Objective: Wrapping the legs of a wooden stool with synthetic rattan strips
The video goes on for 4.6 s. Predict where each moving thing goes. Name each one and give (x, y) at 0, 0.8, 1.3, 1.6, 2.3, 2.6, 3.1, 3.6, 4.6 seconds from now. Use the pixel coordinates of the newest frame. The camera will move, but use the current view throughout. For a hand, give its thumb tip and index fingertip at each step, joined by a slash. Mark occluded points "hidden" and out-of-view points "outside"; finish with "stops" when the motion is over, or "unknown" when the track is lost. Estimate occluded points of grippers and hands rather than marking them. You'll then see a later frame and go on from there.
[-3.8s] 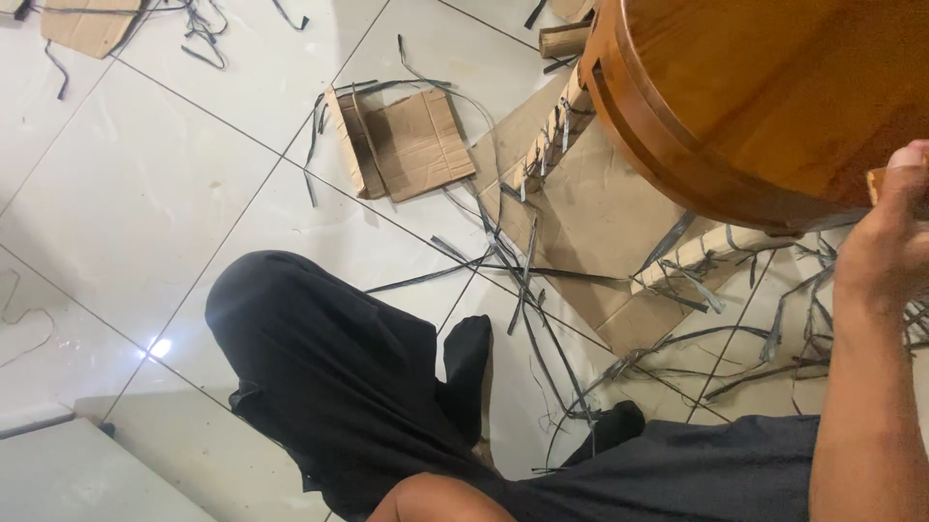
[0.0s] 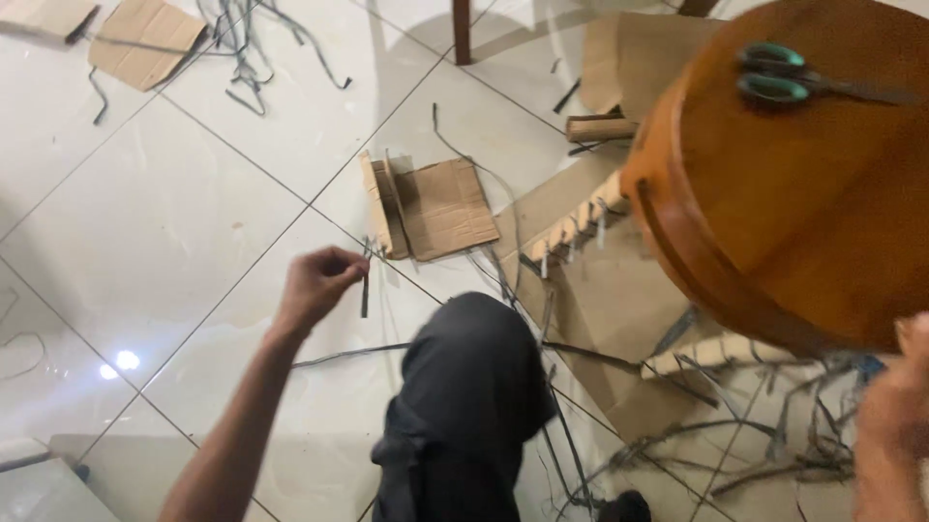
round wooden stool with backrest: (798, 181) outside outside (901, 284) (893, 269) (866, 255) (846, 244) (839, 217) (805, 230)
short dark plastic strip: (366, 276) outside outside hidden hidden hidden hidden hidden hidden
left hand: (364, 272)/(364, 266) (703, 498)/(715, 488) (769, 331)/(693, 314) (801, 320)/(705, 279) (701, 241)/(658, 230) (649, 186)/(622, 177) (652, 230)/(625, 220) (617, 155)/(595, 134) (570, 149)/(570, 165)
right hand: (928, 330)/(898, 329) outside outside outside outside/(891, 372) (913, 393)/(790, 368) outside/(849, 342) (861, 343)/(748, 334) (857, 364)/(793, 350)

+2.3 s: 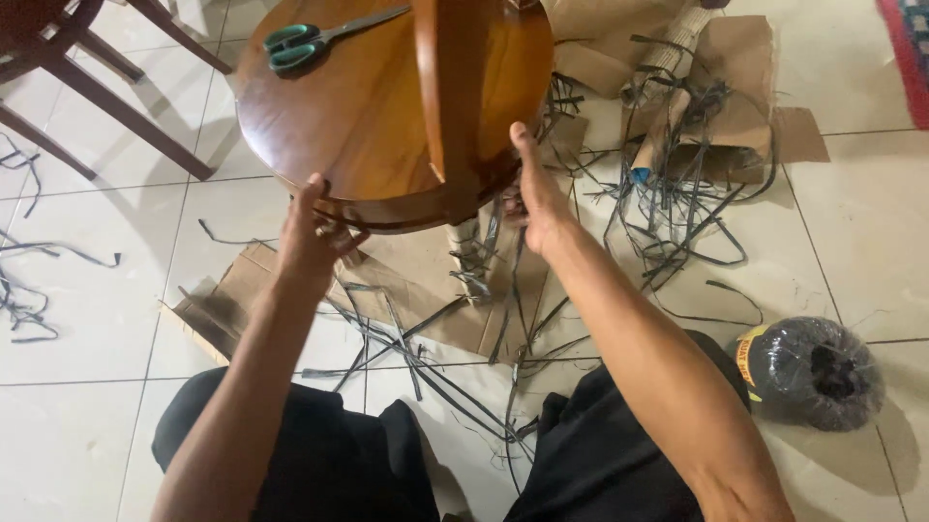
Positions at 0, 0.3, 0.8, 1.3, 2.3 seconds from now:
round wooden stool with backrest: (395, 109) (367, 114) (353, 116) (342, 105) (357, 123)
left hand: (317, 176)/(324, 187) (247, 170)/(265, 175) (281, 192)/(289, 198) (217, 167)/(231, 162) (224, 183)/(256, 191)
right hand: (512, 117)/(508, 160) (449, 166)/(445, 205) (448, 144)/(471, 162) (394, 163)/(410, 205) (421, 174)/(439, 193)

